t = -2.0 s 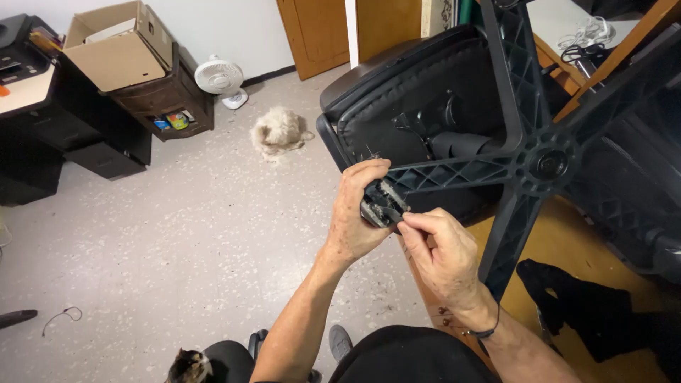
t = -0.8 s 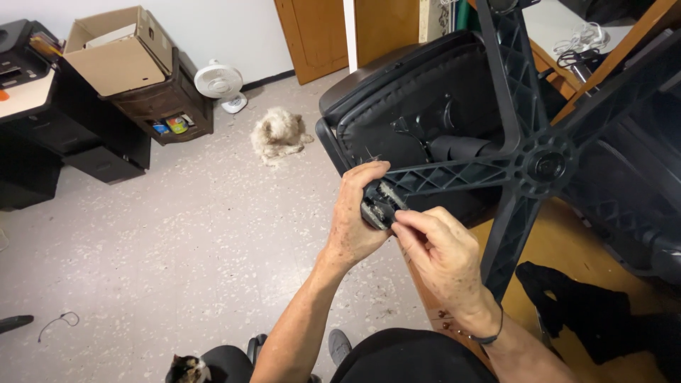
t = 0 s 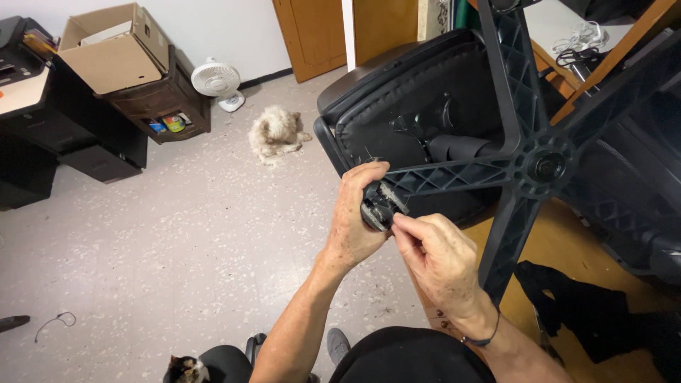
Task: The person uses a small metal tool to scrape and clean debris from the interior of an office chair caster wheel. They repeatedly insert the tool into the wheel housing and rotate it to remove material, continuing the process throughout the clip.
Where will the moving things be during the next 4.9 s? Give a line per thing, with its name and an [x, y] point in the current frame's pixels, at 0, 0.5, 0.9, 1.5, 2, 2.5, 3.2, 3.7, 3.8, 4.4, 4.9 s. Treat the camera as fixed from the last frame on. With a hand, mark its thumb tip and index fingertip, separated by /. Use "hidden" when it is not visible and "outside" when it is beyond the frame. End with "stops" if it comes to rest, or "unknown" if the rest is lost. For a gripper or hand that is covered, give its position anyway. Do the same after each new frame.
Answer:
right hand: [395, 225]/[398, 218] [391, 220]/[395, 220] [393, 222]/[398, 219] [400, 236]/[400, 229] [409, 231]/[406, 215] [414, 219]/[399, 209] [397, 234]/[390, 224] [406, 233]/[403, 219] stops

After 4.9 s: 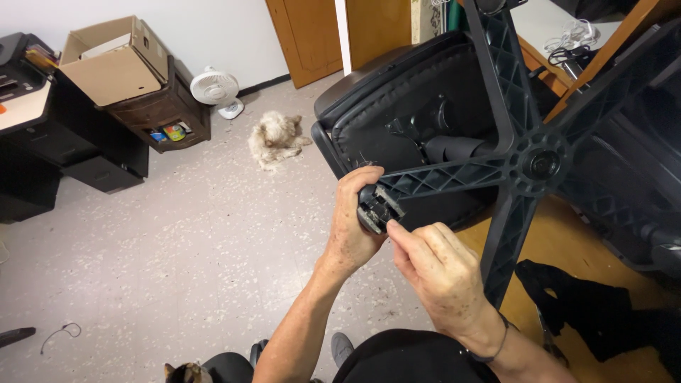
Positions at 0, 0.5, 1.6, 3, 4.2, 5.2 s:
small flat metal blade: [384, 221] [380, 222] [395, 221] [392, 226] [407, 191] [403, 197]
black twin-wheel chair caster: [379, 209] [379, 212] [380, 209] [383, 207] [393, 193] [393, 194]
left hand: [394, 209]/[376, 177] [388, 208]/[375, 180] [400, 212]/[376, 176] [388, 206]/[372, 174] [403, 205]/[394, 162] [397, 210]/[387, 162]
right hand: [398, 230]/[392, 222] [396, 234]/[388, 222] [409, 232]/[407, 218] [404, 234]/[404, 231] [421, 181]/[417, 181] [418, 197]/[412, 196]

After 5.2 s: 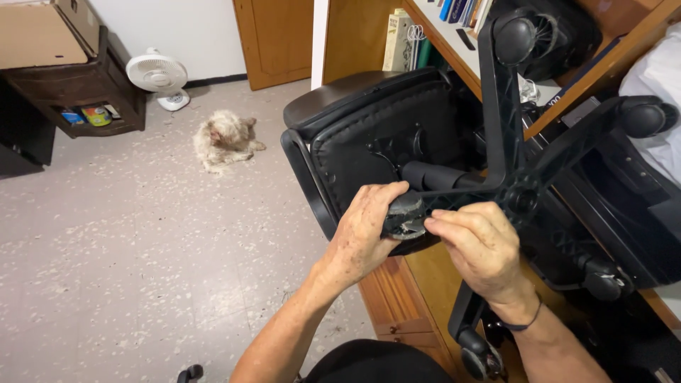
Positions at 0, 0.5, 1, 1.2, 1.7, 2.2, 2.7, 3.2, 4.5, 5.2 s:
right hand: [436, 222]/[429, 220] [443, 220]/[431, 220] [436, 218]/[425, 223] [439, 216]/[427, 219] [444, 209]/[432, 214] [434, 216]/[421, 224] [440, 208]/[436, 202] [449, 207]/[433, 207] [435, 212]/[426, 212] [446, 210]/[437, 209]

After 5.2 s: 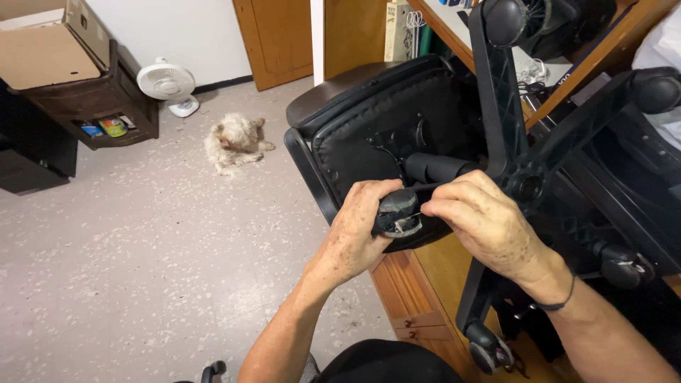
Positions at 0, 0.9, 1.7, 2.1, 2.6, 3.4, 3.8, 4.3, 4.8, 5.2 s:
small flat metal blade: [411, 216] [409, 218] [422, 220] [407, 221] [414, 222] [408, 228] [401, 231] [410, 227] [403, 227] [403, 228]
left hand: [392, 232]/[400, 183] [390, 234]/[404, 185] [391, 237]/[403, 186] [393, 235]/[405, 184] [398, 238]/[404, 186] [401, 230]/[403, 193] [391, 229]/[403, 192] [402, 228]/[404, 193] [402, 230]/[405, 194] [416, 254]/[411, 190]
right hand: [435, 207]/[426, 207] [435, 213]/[418, 209] [455, 217]/[435, 211] [428, 220]/[416, 214] [430, 228]/[426, 223] [429, 220]/[420, 225] [417, 225]/[411, 227] [433, 223]/[419, 221] [418, 225]/[409, 220] [423, 229]/[411, 223]

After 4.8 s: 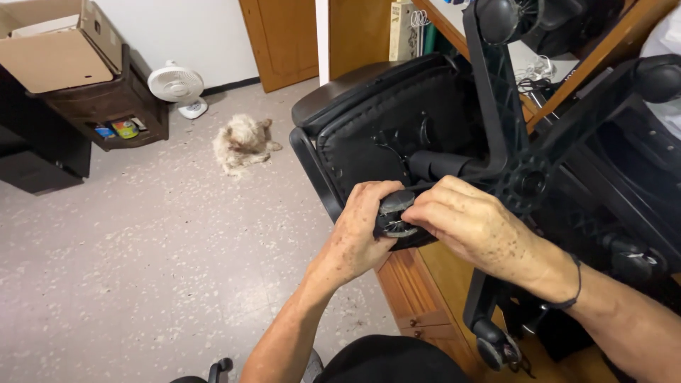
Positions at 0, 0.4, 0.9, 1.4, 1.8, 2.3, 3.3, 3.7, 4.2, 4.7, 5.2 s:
small flat metal blade: [399, 220] [400, 221] [402, 226] [412, 222] [417, 212] [411, 216] [406, 219] [403, 220] [405, 220] [408, 219] [401, 226]
left hand: [400, 225]/[401, 188] [414, 249]/[408, 185] [402, 240]/[406, 190] stops
right hand: [414, 219]/[405, 213] [419, 222]/[408, 217] [422, 234]/[411, 224] [432, 229]/[420, 221] [440, 215]/[427, 209] [435, 217]/[422, 213] [431, 216]/[409, 217] [428, 216]/[408, 220] [433, 217]/[411, 218] [437, 216]/[414, 218] [426, 222]/[406, 225]

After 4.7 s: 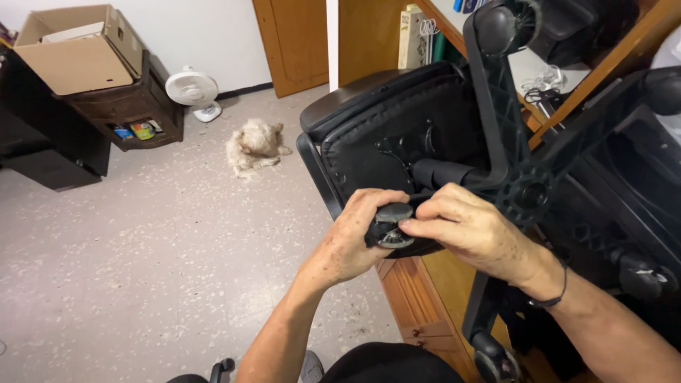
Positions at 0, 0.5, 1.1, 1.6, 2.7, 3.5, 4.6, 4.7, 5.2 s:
small flat metal blade: [397, 228] [389, 234] [411, 232] [405, 233] [466, 200] hidden hidden hidden hidden
black twin-wheel chair caster: [390, 226] [388, 227] [392, 224] [389, 223] [260, 231] [352, 215] [404, 227] stops
left hand: [397, 248]/[406, 194] [395, 249]/[405, 194] [393, 247]/[405, 194] [397, 238]/[400, 199] [291, 233]/[216, 220] [374, 221]/[335, 177] [428, 251]/[403, 193] [420, 245]/[403, 194] [423, 241]/[397, 195]
right hand: [425, 226]/[403, 227] [414, 231]/[394, 234] [437, 228]/[422, 225] [422, 229]/[413, 230] [474, 204]/[477, 198] [496, 310]/[508, 315] [576, 304]/[568, 278] [527, 294]/[498, 268] [445, 238]/[438, 234]

